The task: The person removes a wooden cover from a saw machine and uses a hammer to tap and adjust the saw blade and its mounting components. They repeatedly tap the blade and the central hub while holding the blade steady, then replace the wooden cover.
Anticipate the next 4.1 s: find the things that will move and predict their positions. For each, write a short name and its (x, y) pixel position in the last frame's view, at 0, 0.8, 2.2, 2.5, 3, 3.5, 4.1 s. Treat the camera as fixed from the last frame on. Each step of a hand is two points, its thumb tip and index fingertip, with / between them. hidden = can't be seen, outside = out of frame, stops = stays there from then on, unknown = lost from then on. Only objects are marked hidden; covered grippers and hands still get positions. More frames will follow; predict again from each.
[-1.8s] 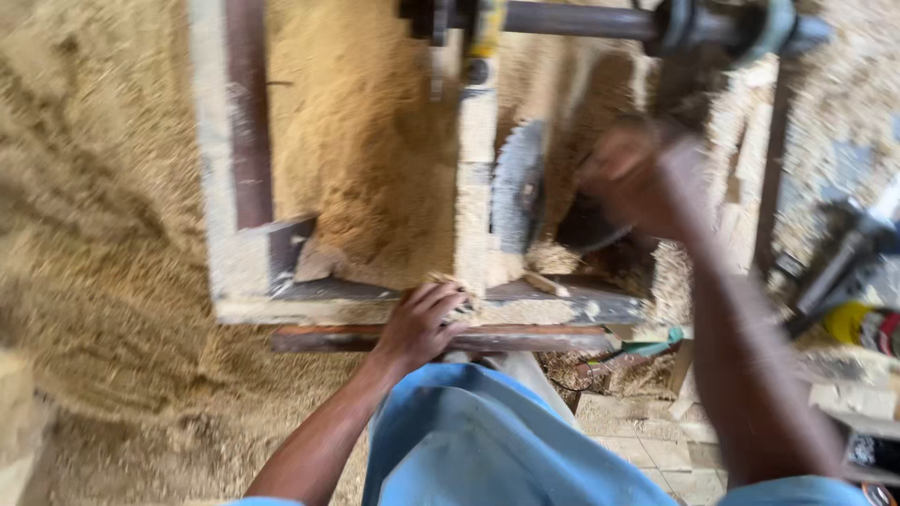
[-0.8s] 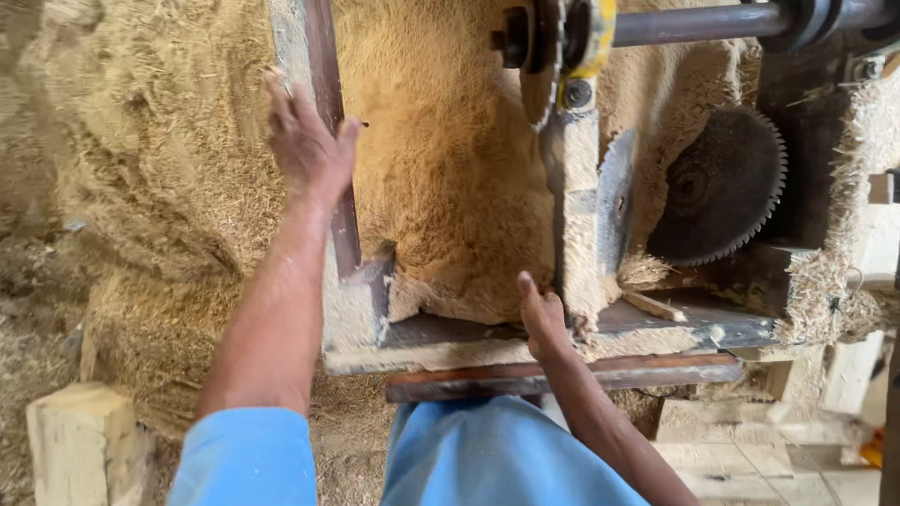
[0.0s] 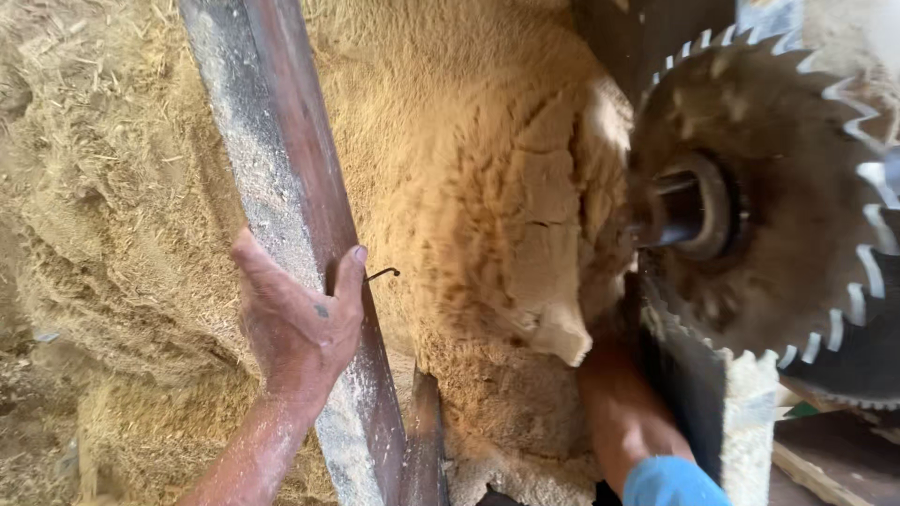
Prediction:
small circular saw blade: (752, 197) (752, 197) (752, 197) (752, 197) (752, 197) (752, 197) (690, 202)
left hand: (358, 250)/(241, 223) (359, 245)/(243, 217) outside outside outside outside (718, 113)/(686, 124)
right hand: (527, 195)/(552, 200) (432, 247)/(466, 217) outside outside outside outside outside/(707, 505)

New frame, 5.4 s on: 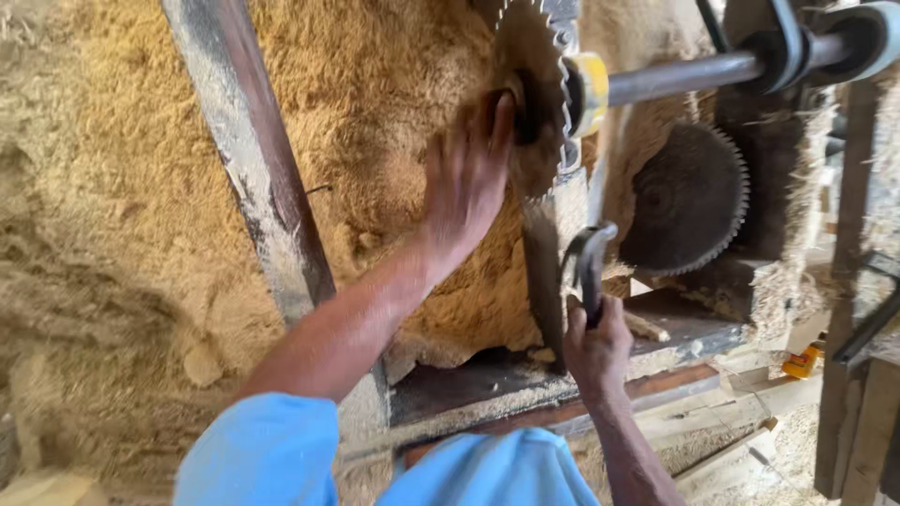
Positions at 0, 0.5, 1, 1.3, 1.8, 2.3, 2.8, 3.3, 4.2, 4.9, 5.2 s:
claw hammer: (589, 274) (579, 259) (578, 253) (559, 243) (568, 249) (568, 249) (568, 249) (572, 241) (574, 255) stops
dark arbor nut: (506, 115) (488, 107) (488, 106) (496, 108) (493, 108) (491, 115) (489, 119) (474, 110) (458, 117) stops
left hand: (476, 173)/(498, 140) (480, 134)/(460, 88) (446, 263)/(424, 265) (468, 113)/(474, 96) (463, 132)/(450, 83) (459, 102)/(486, 94) (460, 75)/(485, 94) (498, 132)/(500, 103) (482, 158)/(458, 72) stops
right hand: (584, 310)/(592, 306) (561, 284)/(590, 272) (558, 279)/(585, 267) (540, 253)/(558, 222) (479, 210)/(491, 175) (490, 195)/(505, 159) (461, 274)/(480, 282) (567, 273)/(580, 264) (539, 274)/(578, 263) stops

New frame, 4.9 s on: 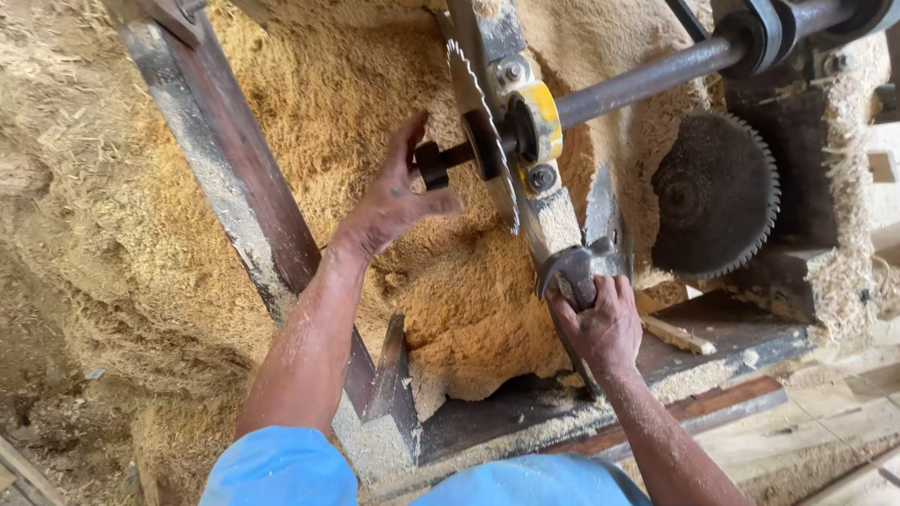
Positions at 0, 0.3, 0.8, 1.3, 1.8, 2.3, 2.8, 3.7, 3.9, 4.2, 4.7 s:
claw hammer: (577, 281) (579, 283) (580, 282) (588, 263) (576, 285) (584, 301) stops
small circular saw blade: (484, 138) (484, 138) (484, 138) (484, 138) (484, 138) (491, 134) (500, 126) (480, 128) (466, 103) (455, 101) (368, 185)
dark arbor nut: (430, 164) (430, 164) (395, 178) (381, 449) (379, 453) stops
round metal flange washer: (478, 145) (478, 145) (478, 145) (478, 145) (478, 145) (356, 267) (340, 393) (345, 406) stops
left hand: (457, 199)/(428, 123) (454, 197)/(432, 119) (427, 204)/(408, 161) (398, 449)/(368, 418) (460, 171)/(435, 138) (393, 287)/(350, 239) (397, 385)/(329, 349) (449, 128)/(458, 132) (458, 159)/(453, 157) (444, 172)/(438, 183) (349, 269)/(333, 247)
right hand: (553, 297)/(591, 285) (555, 299)/(596, 286) (557, 298)/(595, 284) (574, 276)/(601, 279) (555, 273)/(598, 227) (518, 171)/(519, 175) (524, 136)/(537, 156) (503, 147)/(514, 163) (485, 152)/(495, 172) (478, 163)/(482, 174) (442, 253)/(441, 241)

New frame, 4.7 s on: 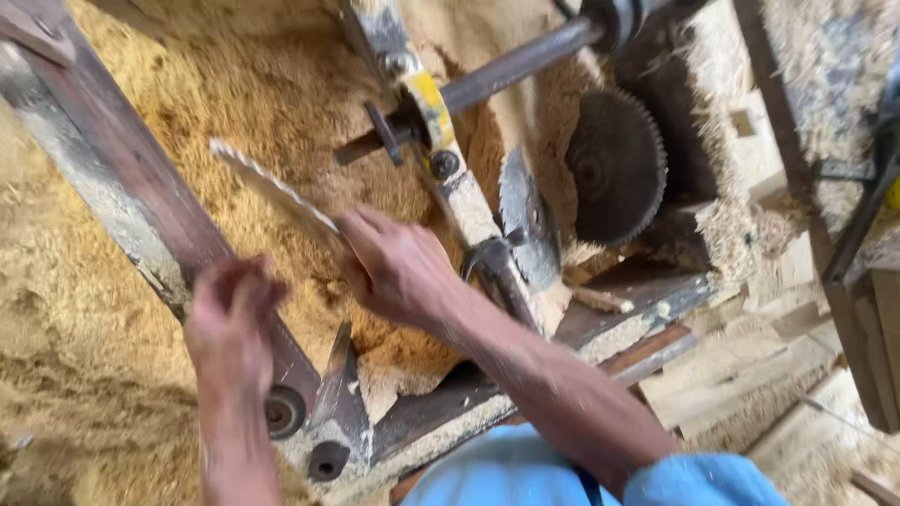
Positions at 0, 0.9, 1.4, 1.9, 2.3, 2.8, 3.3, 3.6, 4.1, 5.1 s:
small circular saw blade: (276, 190) (531, 219) (531, 219) (531, 219) (531, 219) (543, 183) hidden hidden hidden (590, 200)
large coarse-toothed saw blade: (529, 218) (529, 218) (529, 218) (529, 218) (503, 205) (544, 194) (600, 193) (600, 197) (593, 189) (726, 306)
left hand: (261, 272)/(245, 255) (526, 388)/(514, 372) (740, 420)/(724, 396) (590, 469)/(560, 445) outside outside outside outside outside (525, 466)/(509, 450)
right hand: (349, 243)/(346, 230) (637, 405)/(634, 374) (764, 431)/(764, 397) (684, 333)/(673, 322) (494, 240)/(508, 237) (542, 213)/(546, 201) (617, 191)/(591, 158) (617, 166)/(625, 136) (604, 168)/(599, 162) (840, 264)/(800, 253)

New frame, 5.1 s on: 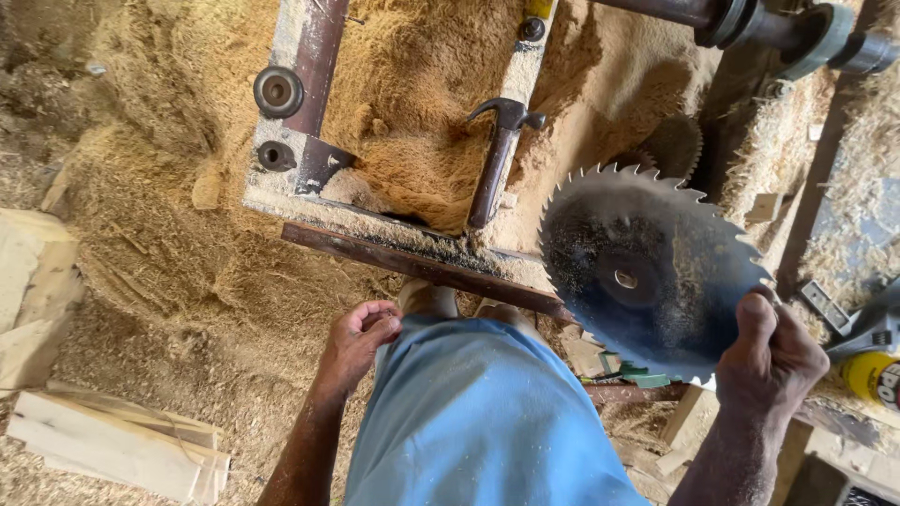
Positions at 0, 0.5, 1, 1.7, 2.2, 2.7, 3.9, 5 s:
large coarse-toothed saw blade: (647, 274) outside outside outside outside outside outside outside
left hand: (396, 318)/(394, 308) (371, 234)/(368, 220) (405, 77)/(409, 78) (514, 17)/(521, 10) (534, 4)/(539, 13) (511, 23)/(525, 7) stops
right hand: (760, 306)/(737, 303) (629, 37)/(636, 24) outside outside outside outside outside outside

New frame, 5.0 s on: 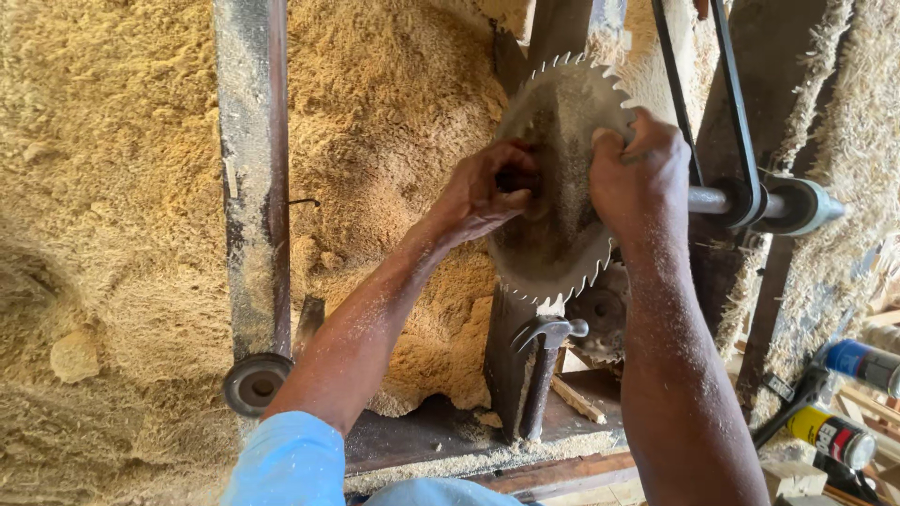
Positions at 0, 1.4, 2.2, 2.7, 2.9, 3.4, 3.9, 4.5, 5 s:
claw hammer: (543, 365) (543, 365) (543, 365) (534, 305) (530, 295) (524, 300) (529, 314) (527, 317) (526, 308)
large coarse-toothed saw blade: (560, 180) (566, 178) (555, 175) (534, 163) stops
round metal flange washer: (260, 385) (260, 385) (260, 385) (260, 385) (241, 386) (262, 353) (476, 169) (509, 169) (522, 166)
left hand: (517, 199)/(524, 176) (534, 201)/(533, 181) (528, 196)/(532, 125) (197, 320)/(150, 289) (243, 372)/(182, 338) (284, 358)/(223, 314) (479, 191)/(463, 135) (508, 182)/(505, 153) (521, 183)/(476, 88)
right hand: (609, 131)/(619, 129) (613, 177)/(610, 205) (599, 330)/(608, 306) (512, 305)/(528, 293) (498, 297)/(524, 283) (502, 305)/(536, 291) (501, 313)/(529, 301) (504, 319)/(540, 306) (505, 317)/(536, 303)

